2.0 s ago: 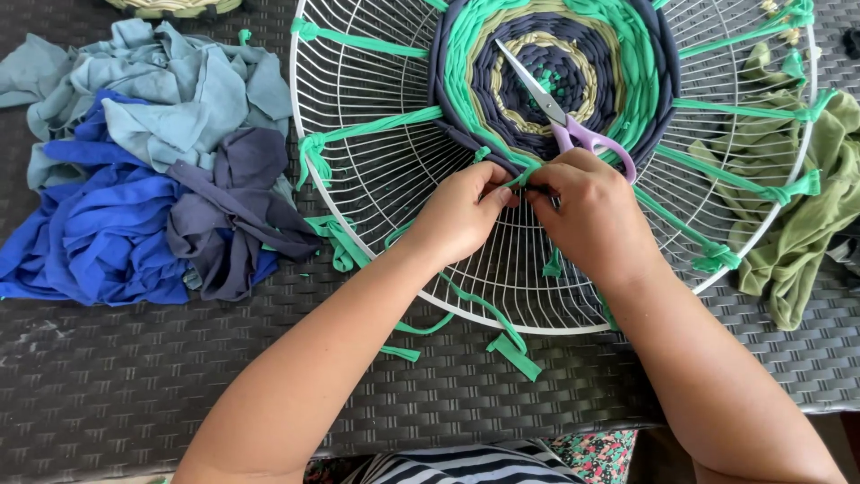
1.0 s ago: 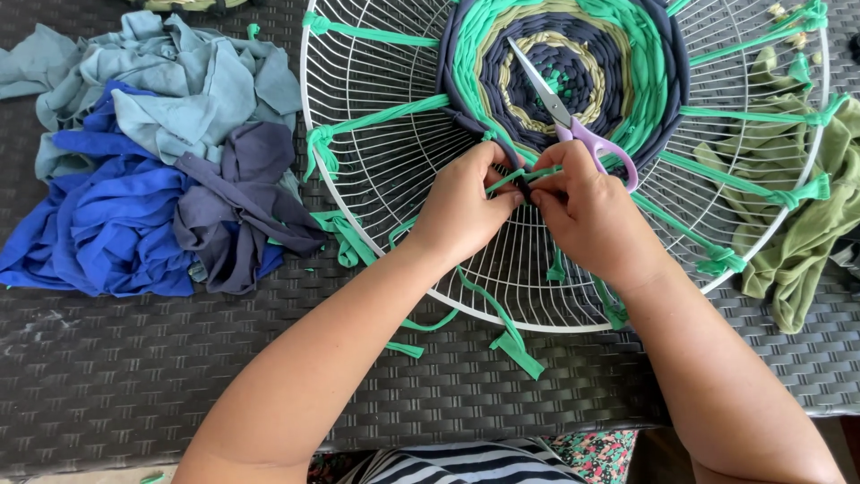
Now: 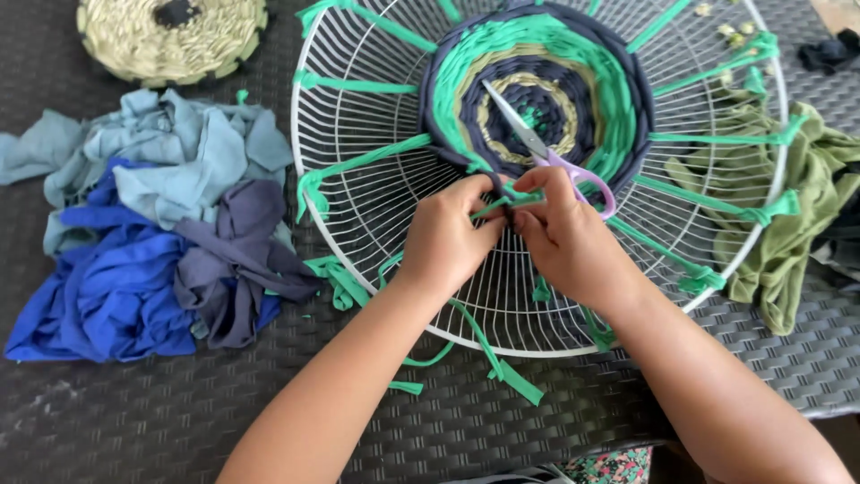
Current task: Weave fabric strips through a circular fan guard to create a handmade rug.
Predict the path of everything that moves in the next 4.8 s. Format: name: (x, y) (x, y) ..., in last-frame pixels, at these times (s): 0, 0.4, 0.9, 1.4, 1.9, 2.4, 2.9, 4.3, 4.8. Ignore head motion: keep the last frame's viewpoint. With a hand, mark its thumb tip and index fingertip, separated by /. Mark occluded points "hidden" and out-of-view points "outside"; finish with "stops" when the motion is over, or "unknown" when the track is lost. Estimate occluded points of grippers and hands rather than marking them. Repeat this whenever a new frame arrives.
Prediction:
green fabric strip: (508, 199) (507, 202) (503, 236) (486, 253) (531, 230) (514, 204) (505, 213) (502, 247) (512, 205)
left hand: (502, 225)/(502, 194) (495, 231)/(504, 202) (493, 249)/(489, 263) (488, 191)/(475, 215) (511, 259)/(522, 258) (498, 212)/(498, 241) (516, 267)/(511, 289) (500, 203)/(502, 238) (469, 223)/(464, 233)
right hand: (520, 222)/(520, 186) (521, 221)/(530, 178) (510, 263)/(527, 254) (484, 309)/(470, 296) (595, 183)/(586, 174) (536, 197)/(533, 185) (531, 201)/(518, 183) (515, 257)/(520, 232) (687, 111)/(672, 137)

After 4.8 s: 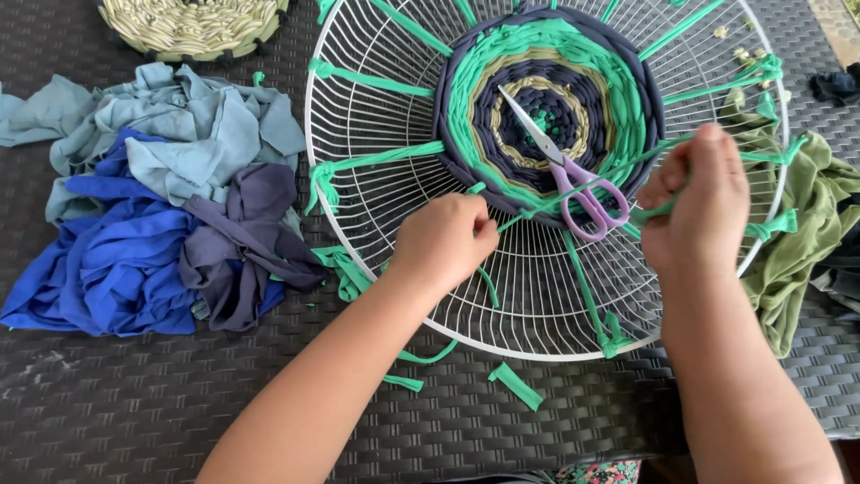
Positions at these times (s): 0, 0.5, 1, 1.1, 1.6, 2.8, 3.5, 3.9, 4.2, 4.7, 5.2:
green fabric strip: (529, 212) (519, 220) (513, 224) (512, 224) (515, 222) (529, 233) (527, 217) (522, 212) (519, 216) (515, 227) (514, 225)
left hand: (484, 228)/(478, 237) (501, 234)/(498, 230) (481, 225)/(477, 227) (480, 226)/(476, 227) (491, 240)/(487, 231) (526, 247)/(522, 252) (517, 221)/(517, 226) (495, 228)/(489, 229) (502, 237)/(494, 233) (502, 238)/(499, 231) (499, 235)/(500, 226)
right hand: (714, 130)/(698, 154) (534, 223)/(518, 199) (542, 235)/(549, 227) (539, 240)/(547, 233) (538, 239)/(552, 240) (541, 236)/(524, 230) (542, 219)/(532, 206) (695, 129)/(681, 160) (567, 195)/(555, 168) (524, 237)/(528, 220) (528, 231)/(534, 224)

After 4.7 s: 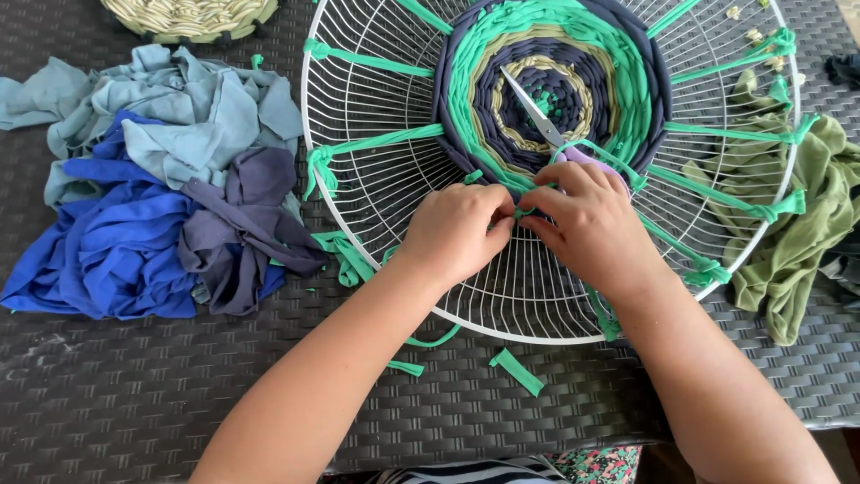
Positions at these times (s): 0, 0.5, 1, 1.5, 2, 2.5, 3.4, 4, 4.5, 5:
green fabric strip: (519, 212) (518, 210) (521, 202) (527, 209) (536, 206) (540, 184) (535, 207) (509, 233) (522, 216) (519, 213)
left hand: (506, 223)/(503, 216) (502, 221)/(503, 211) (500, 224)/(499, 207) (502, 221)/(507, 216) (480, 217)/(492, 217) (516, 186)/(501, 195) (506, 217)/(515, 217) (517, 188)/(481, 230) (512, 226)/(515, 222) (516, 228)/(495, 219)
right hand: (527, 222)/(532, 205) (532, 217)/(538, 209) (544, 212)/(544, 202) (555, 193)/(561, 222) (597, 154)/(592, 172) (587, 170)/(579, 187) (563, 172)/(565, 196) (517, 288)/(501, 285) (546, 202)/(557, 232) (541, 226)/(536, 224)

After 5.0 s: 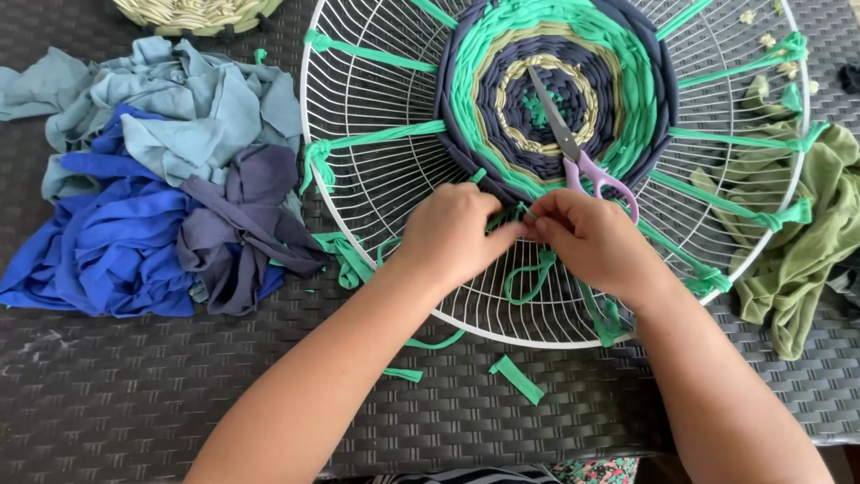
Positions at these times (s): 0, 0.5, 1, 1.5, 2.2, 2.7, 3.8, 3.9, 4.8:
purple-handled scissors: (572, 152) (572, 152) (572, 152) (572, 152) (574, 162) (606, 190) (591, 202) (594, 201) (561, 210)
green fabric strip: (520, 215) (518, 203) (529, 209) (523, 196) (504, 223) (472, 225) (479, 230) stops
left hand: (517, 231)/(495, 221) (497, 202)/(496, 199) (509, 209)/(514, 211) (506, 205)/(508, 223) (505, 201)/(496, 214) (463, 186)/(469, 153) (506, 189)/(478, 183) (504, 193)/(480, 181) (496, 171)/(489, 173)
right hand: (542, 229)/(537, 226) (547, 224)/(543, 245) (554, 190)/(557, 228) (557, 188)/(549, 210) (604, 213)/(619, 206) (647, 240)/(682, 181) (635, 237)/(649, 208) (632, 241)/(651, 211) (576, 260)/(614, 255)

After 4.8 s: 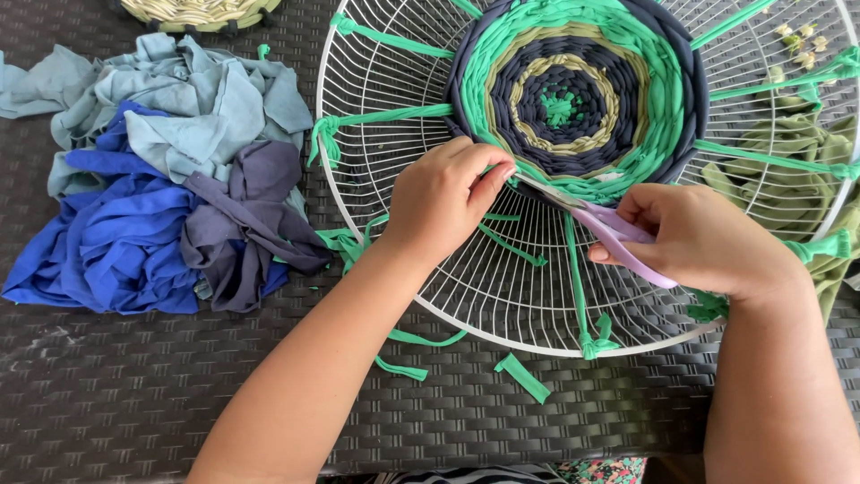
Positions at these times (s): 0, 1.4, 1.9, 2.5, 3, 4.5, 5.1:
purple-handled scissors: (575, 207) (614, 202) (561, 197) (550, 197) (555, 191) (604, 133) (609, 142)
green fabric strip: (489, 231) (486, 223) (488, 231) (487, 230) (486, 230) (503, 248) (497, 242)
left hand: (507, 167)/(500, 169) (505, 158)/(482, 159) (517, 168)/(492, 169) (518, 167)/(492, 169) (518, 168)/(492, 170) (512, 248)/(493, 216) (475, 223)/(489, 226)
right hand: (588, 259)/(627, 253) (667, 237)/(702, 196) (624, 237)/(647, 207) (617, 241)/(640, 186) (622, 242)/(646, 182) (648, 184)/(677, 154) (643, 194)/(664, 155)

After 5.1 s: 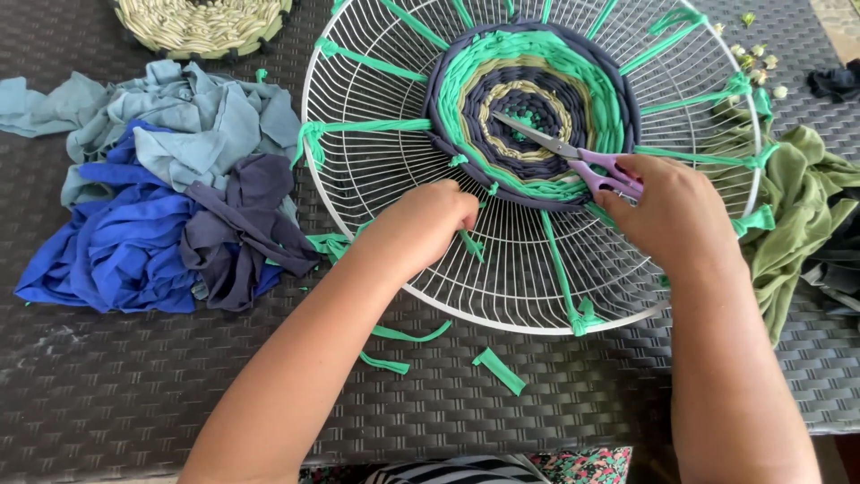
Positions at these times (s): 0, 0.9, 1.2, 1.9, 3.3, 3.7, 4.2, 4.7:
purple-handled scissors: (570, 152) (600, 160) (567, 162) (576, 148) (556, 150) stops
white fan guard with woven rug: (531, 130) (531, 130) (534, 130) (524, 124) (511, 122) stops
green fabric strip: (472, 245) (342, 307) (275, 259) stops
green fabric strip: (558, 266) (558, 266) (558, 266) (558, 266) (509, 261) (513, 253) (501, 264) (503, 253)
left hand: (451, 227)/(464, 230) (389, 263)/(344, 274) (490, 270)/(458, 289) (505, 221)/(488, 161) (502, 292)/(502, 312) (484, 319)/(489, 317) (454, 338)/(481, 312) (454, 341)/(481, 309)
right hand: (603, 198)/(621, 163) (597, 163)/(616, 153) (574, 182)/(586, 161) (589, 190)/(608, 147) (519, 324)/(510, 315) (527, 323)/(517, 312) (541, 292)/(526, 286) (510, 323)/(485, 306)

